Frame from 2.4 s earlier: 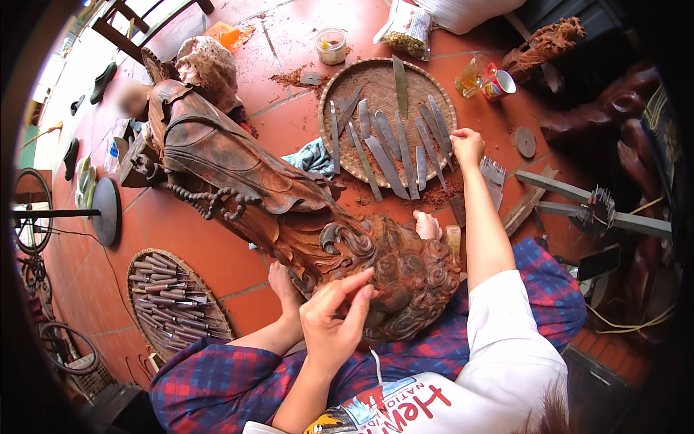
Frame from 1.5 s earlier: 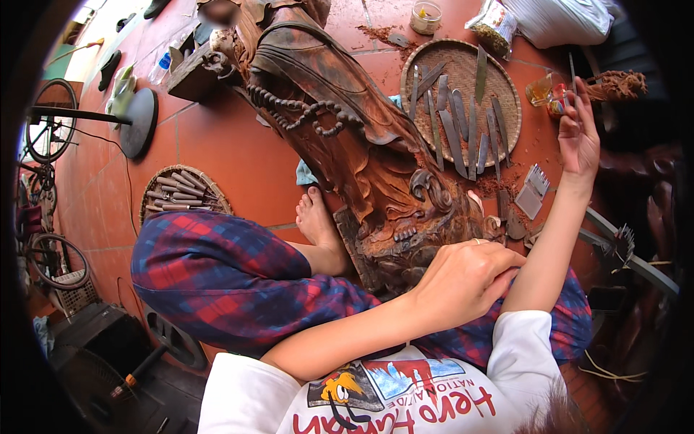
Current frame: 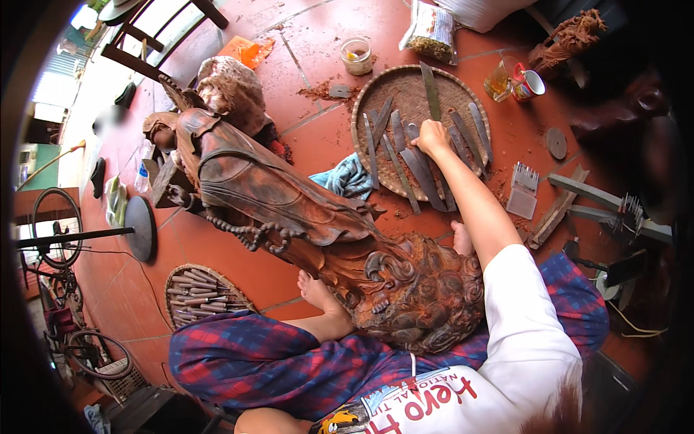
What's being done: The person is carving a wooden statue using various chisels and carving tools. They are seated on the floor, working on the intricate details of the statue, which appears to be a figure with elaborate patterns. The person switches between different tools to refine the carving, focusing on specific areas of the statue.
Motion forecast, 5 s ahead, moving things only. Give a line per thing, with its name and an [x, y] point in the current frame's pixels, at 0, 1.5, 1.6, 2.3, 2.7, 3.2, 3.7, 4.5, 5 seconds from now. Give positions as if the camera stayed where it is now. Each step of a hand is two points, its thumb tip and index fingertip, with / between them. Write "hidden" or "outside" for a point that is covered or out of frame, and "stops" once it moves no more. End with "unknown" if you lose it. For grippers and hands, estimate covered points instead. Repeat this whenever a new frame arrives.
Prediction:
wide flat steel scraper blade: [416, 141] [415, 145] [414, 145] [416, 308] [361, 346] [348, 326] [336, 314] [327, 317] [334, 304]
right hand: [408, 141]/[423, 137] [410, 133]/[421, 140] [412, 138]/[424, 144] [465, 252]/[489, 243] [396, 341]/[396, 334] [377, 304]/[381, 289] [366, 298]/[383, 296] [350, 291]/[364, 292] [341, 381]/[344, 357]

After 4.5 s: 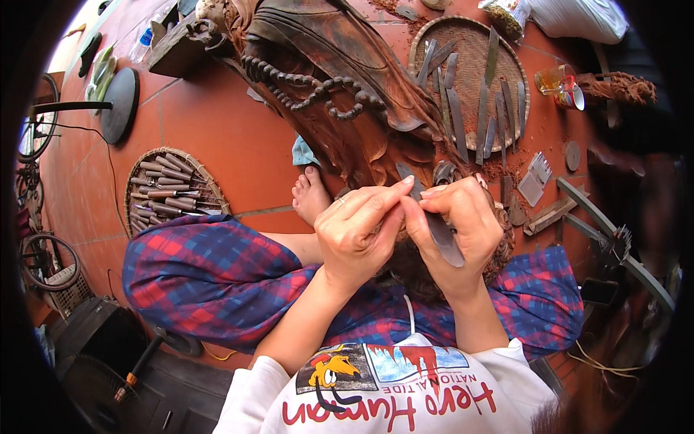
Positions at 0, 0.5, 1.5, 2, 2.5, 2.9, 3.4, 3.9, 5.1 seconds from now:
wide flat steel scraper blade: [430, 216] [407, 210] [400, 184] [397, 169] [403, 175] [400, 174] [397, 167] [402, 177] [400, 163]
left hand: [398, 200]/[406, 179] [398, 222]/[395, 209] [386, 198]/[390, 177] [384, 179]/[386, 166] [390, 188]/[392, 173] [387, 184]/[389, 169] [383, 176]/[386, 163] [389, 188]/[392, 177] [389, 180]/[398, 169]
right hand: [404, 203]/[429, 207] [368, 320]/[384, 286] [354, 305]/[393, 271] [361, 298]/[404, 259] [370, 290]/[413, 265] [367, 295]/[411, 263] [362, 284]/[407, 254] [368, 286]/[414, 263] [380, 256]/[421, 253]

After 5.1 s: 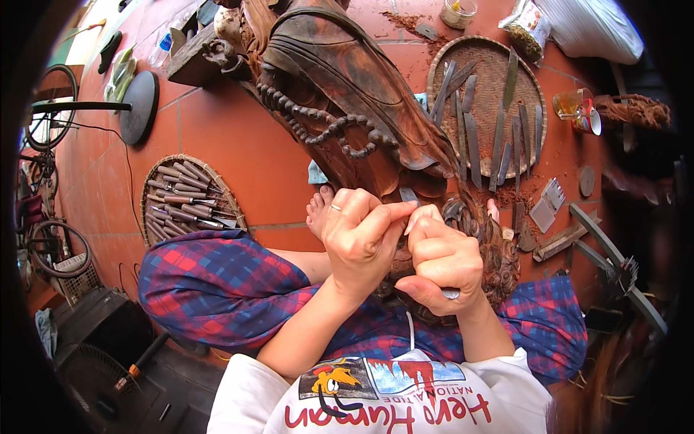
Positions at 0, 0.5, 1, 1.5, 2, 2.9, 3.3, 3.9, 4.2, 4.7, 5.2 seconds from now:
wide flat steel scraper blade: [410, 200] [408, 199] [407, 205] [409, 207] [408, 202] [515, 285] [513, 317] [520, 302] [510, 294] [507, 277] [504, 291]
right hand: [382, 290]/[422, 287] [376, 292]/[418, 284] [371, 300]/[412, 289] [372, 301]/[411, 295] [380, 291]/[418, 288] [500, 373]/[494, 339] [505, 381]/[492, 347] [504, 364]/[495, 345] [495, 356]/[488, 339] [498, 341]/[491, 327] [513, 367]/[497, 340]

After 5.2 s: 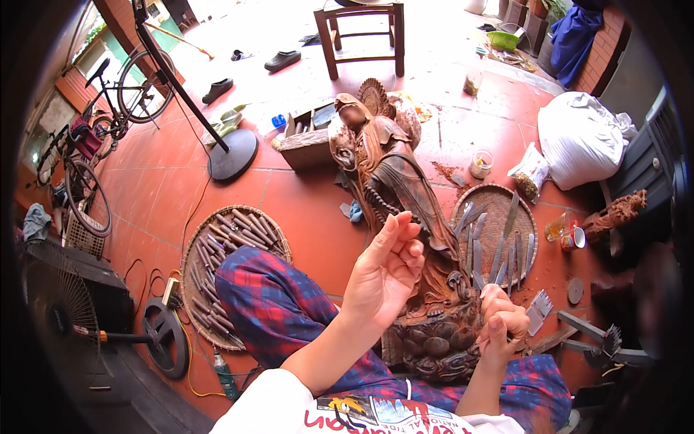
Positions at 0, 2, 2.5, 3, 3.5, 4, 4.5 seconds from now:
wide flat steel scraper blade: [479, 283] [497, 282] [495, 277] [457, 283] [439, 285] [434, 278] [434, 279]
right hand: [491, 321]/[482, 336] [488, 320]/[484, 340] [490, 318]/[489, 336] [444, 334]/[457, 334] [411, 341]/[436, 333] [407, 322]/[434, 322] [406, 319]/[430, 322]

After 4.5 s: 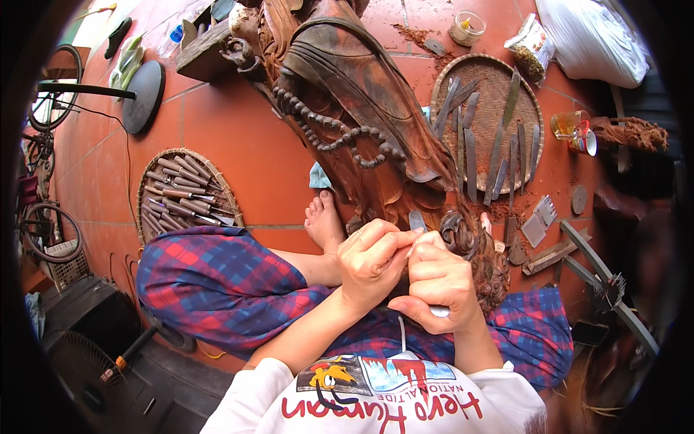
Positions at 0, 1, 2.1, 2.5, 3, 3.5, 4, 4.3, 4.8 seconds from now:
wide flat steel scraper blade: [418, 225] [414, 223] [419, 220] [417, 218] [422, 224] [443, 246] [481, 274] [486, 284] [485, 285]
light blue cloth: [319, 176] [319, 176] [319, 176] [319, 176] [319, 176] [319, 176] [319, 176] [319, 180] [298, 180]
left hand: [410, 239]/[412, 231] [409, 239]/[407, 234] [413, 237]/[413, 231] [412, 235]/[408, 231] [405, 242]/[406, 235] [364, 217]/[370, 208] [146, 166]/[146, 157] [302, 185]/[305, 177] [264, 222]/[264, 217]
right hand: [381, 308]/[417, 303] [373, 304]/[407, 303] [391, 307]/[432, 298] [396, 299]/[434, 294] [391, 309]/[419, 304] [405, 360]/[431, 326] [467, 383]/[453, 344] [461, 384]/[454, 353] [461, 369]/[458, 346]

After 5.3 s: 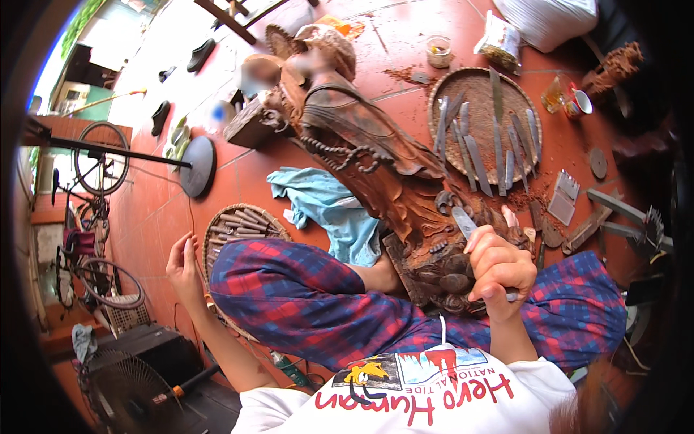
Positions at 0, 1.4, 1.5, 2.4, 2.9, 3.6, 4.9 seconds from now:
wide flat steel scraper blade: [466, 226] [540, 202] [547, 202] [466, 256] [445, 245] [438, 243] [444, 217]
small flat metal scraper plate: hidden [215, 186] [236, 157] [463, 106] stops
left hand: [193, 240]/[194, 232] [202, 195]/[199, 188] [212, 168]/[211, 159] [455, 270]/[452, 238] [431, 244]/[430, 228] [426, 243]/[426, 226] [427, 225]/[423, 203]
right hand: [482, 296]/[474, 295] [571, 257]/[546, 270] [578, 257]/[552, 270] [452, 301]/[461, 275] [430, 251]/[444, 242] [428, 247]/[436, 247] [431, 217]/[445, 222]

